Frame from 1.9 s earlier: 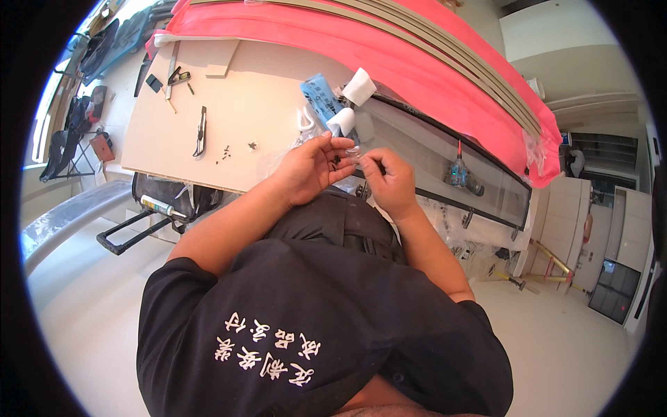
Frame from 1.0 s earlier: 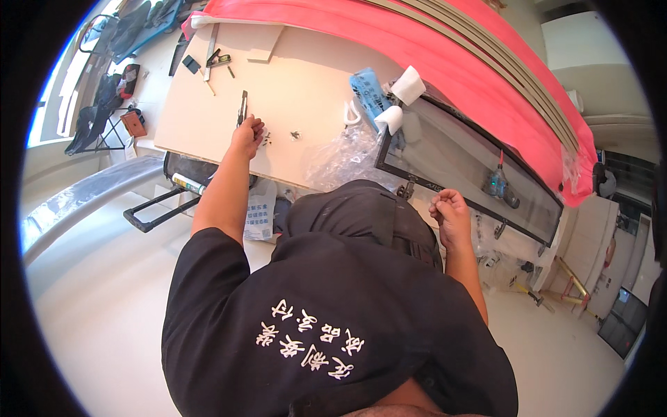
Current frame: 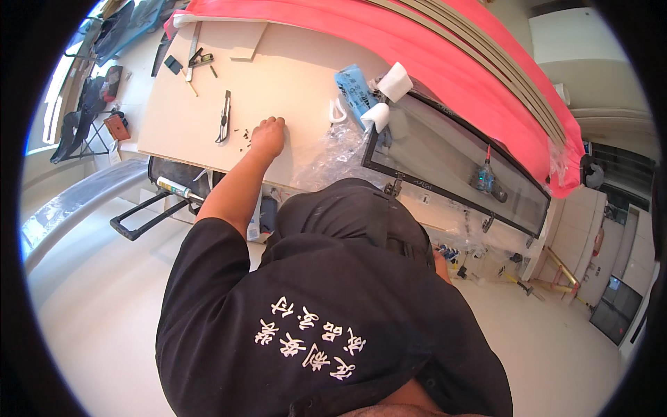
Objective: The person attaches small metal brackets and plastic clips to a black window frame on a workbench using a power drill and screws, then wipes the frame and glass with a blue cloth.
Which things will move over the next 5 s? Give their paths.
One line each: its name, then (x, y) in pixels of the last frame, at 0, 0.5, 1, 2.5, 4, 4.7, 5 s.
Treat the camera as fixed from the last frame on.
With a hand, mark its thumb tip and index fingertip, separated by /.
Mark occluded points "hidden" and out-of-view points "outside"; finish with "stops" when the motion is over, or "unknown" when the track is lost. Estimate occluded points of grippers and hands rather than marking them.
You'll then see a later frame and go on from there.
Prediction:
small clear screw bag: (297, 130) (320, 126) (371, 165) (378, 174) (392, 159) hidden hidden
left hand: (278, 134)/(280, 128) (323, 132)/(323, 129) (363, 166)/(367, 161) (369, 142)/(372, 154) (348, 139)/(360, 138) (245, 114)/(257, 114) (234, 116)/(245, 114)
right hand: (423, 256)/(426, 248) (413, 195)/(414, 190) (376, 171)/(379, 165) (385, 188)/(389, 185) (405, 170)/(405, 168) (432, 215)/(431, 214) (422, 250)/(423, 252)

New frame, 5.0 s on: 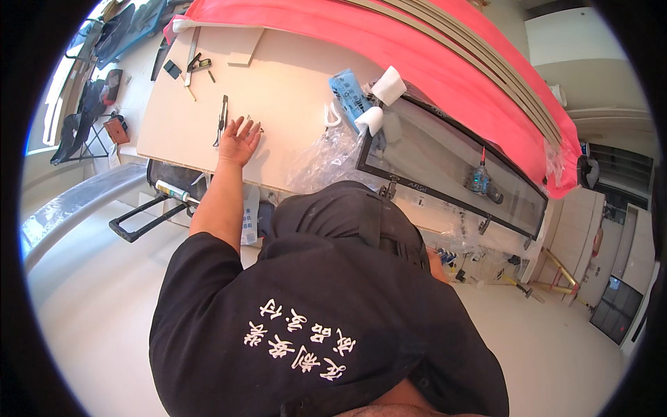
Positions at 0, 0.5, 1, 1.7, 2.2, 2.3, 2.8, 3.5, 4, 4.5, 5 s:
blue cordless drill with red bit: (480, 181) (480, 181) (480, 181) (480, 181) (469, 240) (462, 243) (451, 224) (456, 227) (461, 225) (438, 198) (427, 191)
small dark screw: hidden hidden hidden hidden hidden hidden hidden (391, 194) (399, 205) (394, 180) hidden
left hand: (233, 121)/(243, 119) (221, 132)/(225, 136) (245, 162)/(249, 167) (247, 194)/(246, 197) (240, 146)/(237, 143) (242, 144)/(240, 142) (240, 132)/(239, 132) (385, 194)/(389, 191) (401, 209)/(402, 202) (390, 201)/(379, 181) (389, 200)/(386, 183)
right hand: (420, 254)/(420, 256) (421, 258)/(425, 262) (478, 200)/(485, 193) (483, 190)/(487, 169) (452, 255)/(461, 237) (446, 261)/(454, 243) (435, 248)/(441, 231) (434, 250)/(440, 224) (446, 243)/(447, 219) (432, 213)/(433, 207) (431, 204)/(432, 196)

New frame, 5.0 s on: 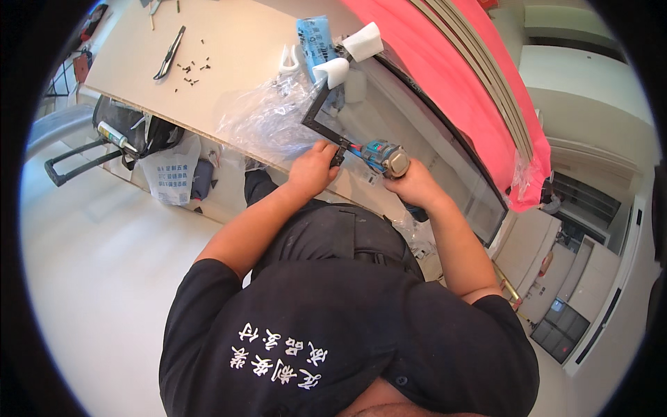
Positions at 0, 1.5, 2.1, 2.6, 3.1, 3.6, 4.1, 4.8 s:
blue cordless drill with red bit: (385, 160) (385, 197) (371, 221) (371, 212) (380, 206) (381, 175) (371, 167) (370, 154)
small dark screw: hidden hidden hidden hidden (314, 159) (343, 141) hidden hidden
left hand: (335, 169)/(335, 150) (191, 94)/(187, 90) (194, 81)/(192, 78) (254, 118)/(256, 113) (312, 156)/(316, 156) (289, 151)/(290, 146) (264, 146)/(266, 145) (256, 142)/(260, 141)
right hand: (386, 181)/(388, 173) (371, 221)/(376, 211) (354, 243)/(362, 239) (351, 237)/(366, 212) (365, 234)/(378, 202) (370, 200)/(375, 191) (364, 190)/(370, 178) (366, 178)/(371, 174)

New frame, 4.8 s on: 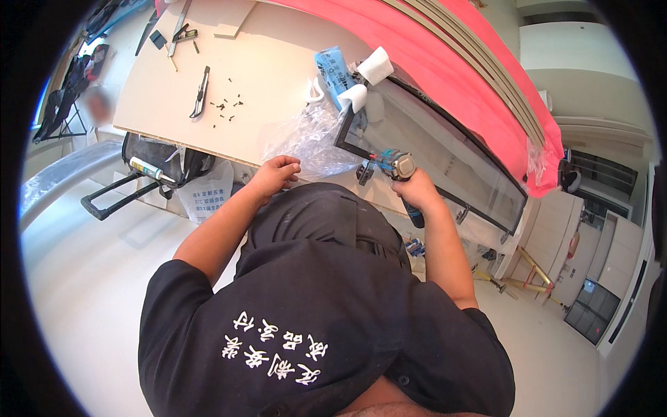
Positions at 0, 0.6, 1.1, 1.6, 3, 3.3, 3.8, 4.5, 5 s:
blue cordless drill with red bit: (396, 166) (398, 167) (397, 204) (398, 231) (479, 234) (485, 234) (478, 225) (483, 221) (481, 218)
small dark screw: hidden hidden hidden hidden (457, 199) (473, 204) hidden hidden hidden
left hand: (297, 166)/(299, 164) (282, 163)/(285, 162) (226, 99)/(224, 98) (240, 96)/(232, 96) (457, 193)/(457, 198) (453, 221)/(451, 214) (456, 203)/(461, 202) stops
right hand: (394, 186)/(398, 181) (398, 189)/(404, 182) (387, 227)/(393, 219) (386, 251)/(393, 241) (474, 244)/(479, 231) (479, 246)/(481, 237) (474, 237)/(473, 233) (482, 234)/(481, 229) (482, 231)/(482, 225)

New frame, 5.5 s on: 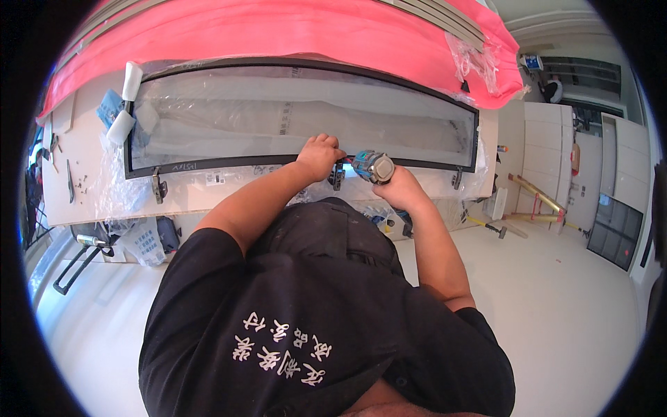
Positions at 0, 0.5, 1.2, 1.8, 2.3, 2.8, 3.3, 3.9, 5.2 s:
blue cordless drill with red bit: (373, 167) (372, 163) (314, 201) (287, 232) (277, 223) (288, 215) (365, 219) (385, 201) (363, 167)
left hand: (331, 160)/(344, 157) (267, 176)/(274, 161) (90, 184)/(91, 182) (88, 169)/(88, 169) (94, 175)/(94, 173) (83, 153)/(84, 146) (271, 172)/(278, 173) (325, 169)/(328, 178) (331, 170)/(329, 158)
right hand: (377, 189)/(379, 179) (378, 186)/(380, 177) (305, 231)/(314, 215) (279, 262)/(286, 252) (268, 253)/(277, 240) (279, 244)/(290, 227) (355, 248)/(368, 216) (382, 225)/(384, 204) (370, 186)/(374, 172)

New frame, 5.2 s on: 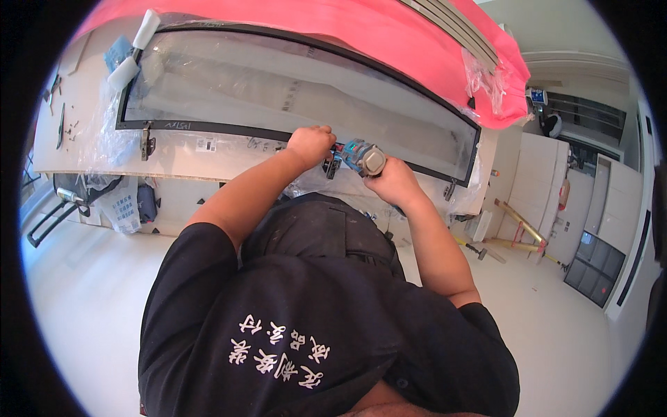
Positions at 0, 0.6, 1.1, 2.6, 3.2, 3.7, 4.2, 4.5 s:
blue cordless drill with red bit: (363, 158) (363, 155) (361, 154) (268, 167) (240, 168) (215, 165) (219, 179) (242, 193)
left hand: (327, 158)/(327, 146) (328, 157)/(328, 145) (327, 149)/(327, 144) (82, 156)/(82, 155) (81, 146)/(81, 149) (81, 132)/(81, 133) (75, 128)/(78, 130) (68, 118)/(68, 118)
right hand: (367, 179)/(372, 166) (369, 177)/(373, 167) (367, 175)/(371, 165) (255, 201)/(266, 181) (227, 204)/(239, 184) (205, 199)/(215, 179) (207, 212)/(218, 188) (230, 227)/(242, 203)

